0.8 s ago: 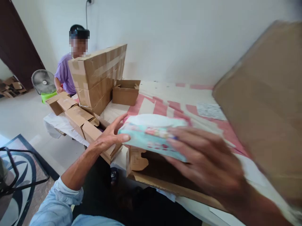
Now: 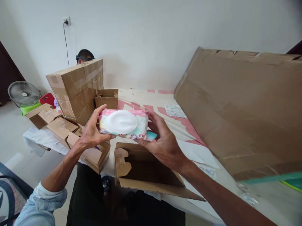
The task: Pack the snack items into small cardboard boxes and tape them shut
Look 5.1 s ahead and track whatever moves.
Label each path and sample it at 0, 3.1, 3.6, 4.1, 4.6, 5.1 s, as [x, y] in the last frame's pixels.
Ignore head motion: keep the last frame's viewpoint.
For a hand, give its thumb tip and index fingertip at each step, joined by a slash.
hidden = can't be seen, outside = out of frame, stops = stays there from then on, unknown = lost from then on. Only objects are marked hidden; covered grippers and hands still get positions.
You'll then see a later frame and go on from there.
small open cardboard box: [150, 168] [113, 117] [113, 106] stops
small cardboard box with loose flaps: [92, 154] [92, 154] [92, 154] [92, 154] [94, 149] [128, 161]
left hand: [117, 136]/[107, 105] [109, 132]/[111, 129] [115, 124]/[114, 118] [88, 149]/[104, 126] [79, 151]/[90, 133] [109, 168]/[111, 139]
right hand: [133, 136]/[143, 109] [148, 134]/[145, 130] [165, 176]/[164, 172] unknown

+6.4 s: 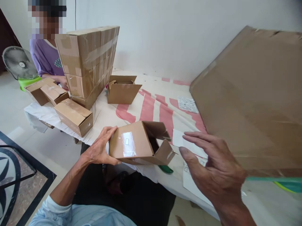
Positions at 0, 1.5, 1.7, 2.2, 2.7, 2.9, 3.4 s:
small cardboard box with loose flaps: [139, 144] [123, 148] [127, 147] [129, 150] [124, 152] [119, 148] [121, 149]
left hand: [120, 165]/[120, 126] [104, 148]/[103, 129] [110, 148]/[104, 130] [113, 152]/[111, 131] [113, 150]/[113, 130] [111, 145]/[112, 127] [114, 144]/[118, 129]
right hand: [177, 147]/[176, 140] [134, 153]/[128, 153] [135, 133]/[126, 130] [117, 125]/[117, 132] [122, 117]/[126, 122] [123, 116]/[130, 119] [133, 116]/[140, 121]

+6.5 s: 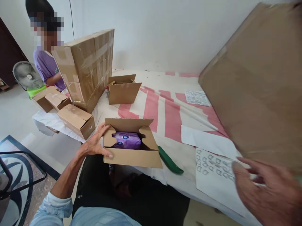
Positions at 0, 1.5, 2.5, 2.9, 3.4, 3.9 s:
small cardboard box with loose flaps: [131, 143] [131, 146] [130, 136] [130, 136] [131, 137] [129, 117]
purple soft pack: [127, 141] [128, 137] [126, 93] [126, 98] [114, 103] [126, 95]
left hand: [112, 159]/[111, 124] [114, 154]/[109, 122] [121, 101]/[119, 88] [122, 104]/[121, 94] [113, 106]/[109, 99] [108, 91]/[110, 90]

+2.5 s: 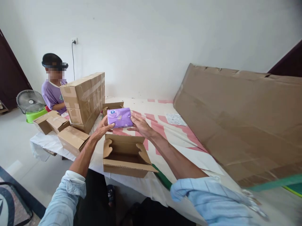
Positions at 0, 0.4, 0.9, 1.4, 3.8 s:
small cardboard box with loose flaps: [126, 156] [126, 156] [128, 156] [125, 138] [119, 113]
purple soft pack: [119, 117] [120, 121] [111, 126] [120, 119] hidden
green utility knife: [163, 178] [163, 178] [163, 178] [163, 178] [175, 165]
left hand: [116, 124]/[114, 114] [117, 126]/[116, 118] [110, 128]/[107, 122] [105, 116]/[107, 115] [131, 125]/[128, 121]
right hand: [128, 116]/[125, 115] [127, 120]/[124, 121] [138, 144]/[136, 141] [134, 130]/[139, 135] [172, 174]/[173, 173]

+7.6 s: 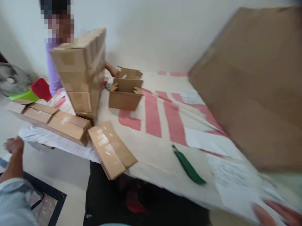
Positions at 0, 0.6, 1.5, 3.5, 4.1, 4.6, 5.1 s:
small taped cardboard box: [111, 149] [111, 149] [154, 166] [173, 176] [170, 172] [166, 164] [160, 173]

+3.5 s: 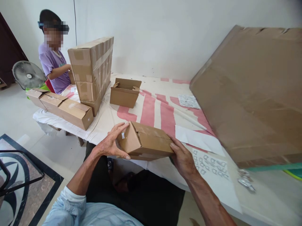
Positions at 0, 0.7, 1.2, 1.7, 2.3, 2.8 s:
small taped cardboard box: [145, 142] [145, 141] [146, 141] [138, 143] stops
green utility knife: [170, 153] [170, 153] [170, 153] [170, 153] [175, 135] [140, 131]
left hand: [131, 163]/[130, 124] [134, 160]/[128, 130] [136, 160]/[130, 129] [122, 149]/[113, 133] [122, 147]/[115, 133] [122, 148]/[117, 132]

